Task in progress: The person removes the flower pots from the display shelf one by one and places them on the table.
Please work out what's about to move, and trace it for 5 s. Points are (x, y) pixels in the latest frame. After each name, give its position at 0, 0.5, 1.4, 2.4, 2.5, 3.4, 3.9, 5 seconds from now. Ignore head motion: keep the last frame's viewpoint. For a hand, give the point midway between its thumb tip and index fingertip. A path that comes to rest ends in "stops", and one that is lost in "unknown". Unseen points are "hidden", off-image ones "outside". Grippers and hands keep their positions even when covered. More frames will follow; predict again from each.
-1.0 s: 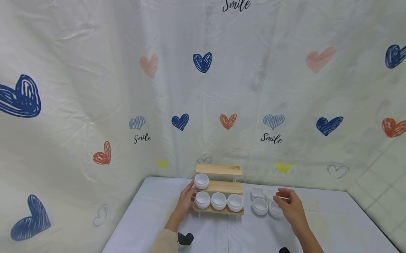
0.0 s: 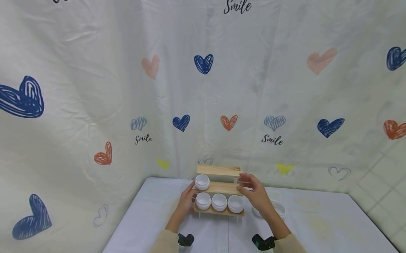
right hand: (243, 180) (230, 179) (216, 181) (210, 182) (210, 182) (209, 182) (210, 182) (214, 182)

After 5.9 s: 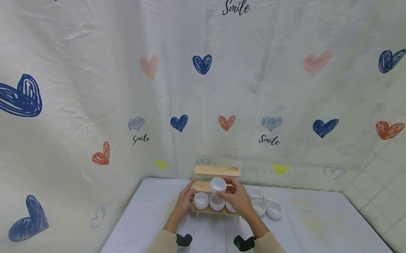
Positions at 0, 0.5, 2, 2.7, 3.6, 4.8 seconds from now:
round white ceramic flower pot: (218, 186) (223, 190) (249, 204) (256, 213) (261, 220) (261, 223)
right hand: (223, 186) (230, 191) (255, 206) (262, 214) (267, 222) (268, 224)

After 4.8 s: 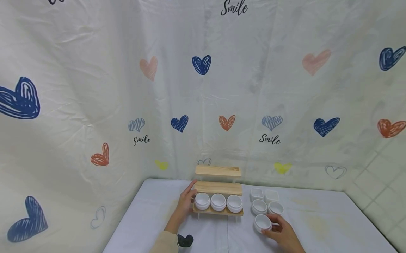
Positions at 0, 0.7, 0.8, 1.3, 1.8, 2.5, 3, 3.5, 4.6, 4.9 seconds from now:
right hand: (270, 224) (270, 224) (270, 224) (270, 223) (270, 223) (274, 223) (268, 212) (253, 207) (242, 204) (241, 203)

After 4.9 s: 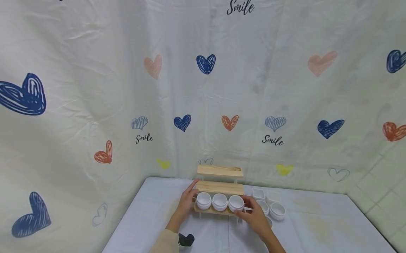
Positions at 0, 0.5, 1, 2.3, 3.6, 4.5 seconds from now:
round white ceramic flower pot: (236, 204) (236, 204) (236, 204) (240, 204) (250, 208) (259, 212)
right hand: (242, 204) (242, 204) (242, 204) (246, 204) (256, 208) (266, 212)

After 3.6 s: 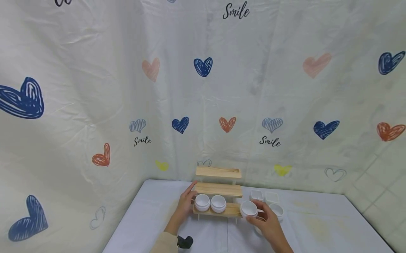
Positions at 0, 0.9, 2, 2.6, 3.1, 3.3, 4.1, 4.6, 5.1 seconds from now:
round white ceramic flower pot: (249, 209) (258, 213) (271, 218) (277, 223) (280, 225) stops
right hand: (255, 209) (264, 213) (276, 218) (283, 223) (287, 225) (288, 225) (289, 227) stops

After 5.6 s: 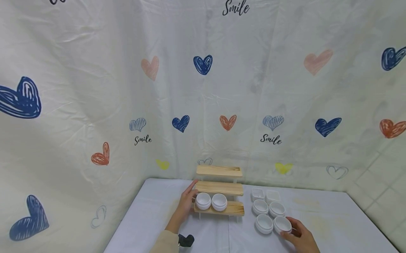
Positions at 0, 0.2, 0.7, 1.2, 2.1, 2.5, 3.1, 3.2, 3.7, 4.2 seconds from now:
right hand: (287, 225) (287, 225) (287, 225) (288, 225) (280, 206) (260, 203) (239, 203) (237, 202) (231, 202) (228, 201)

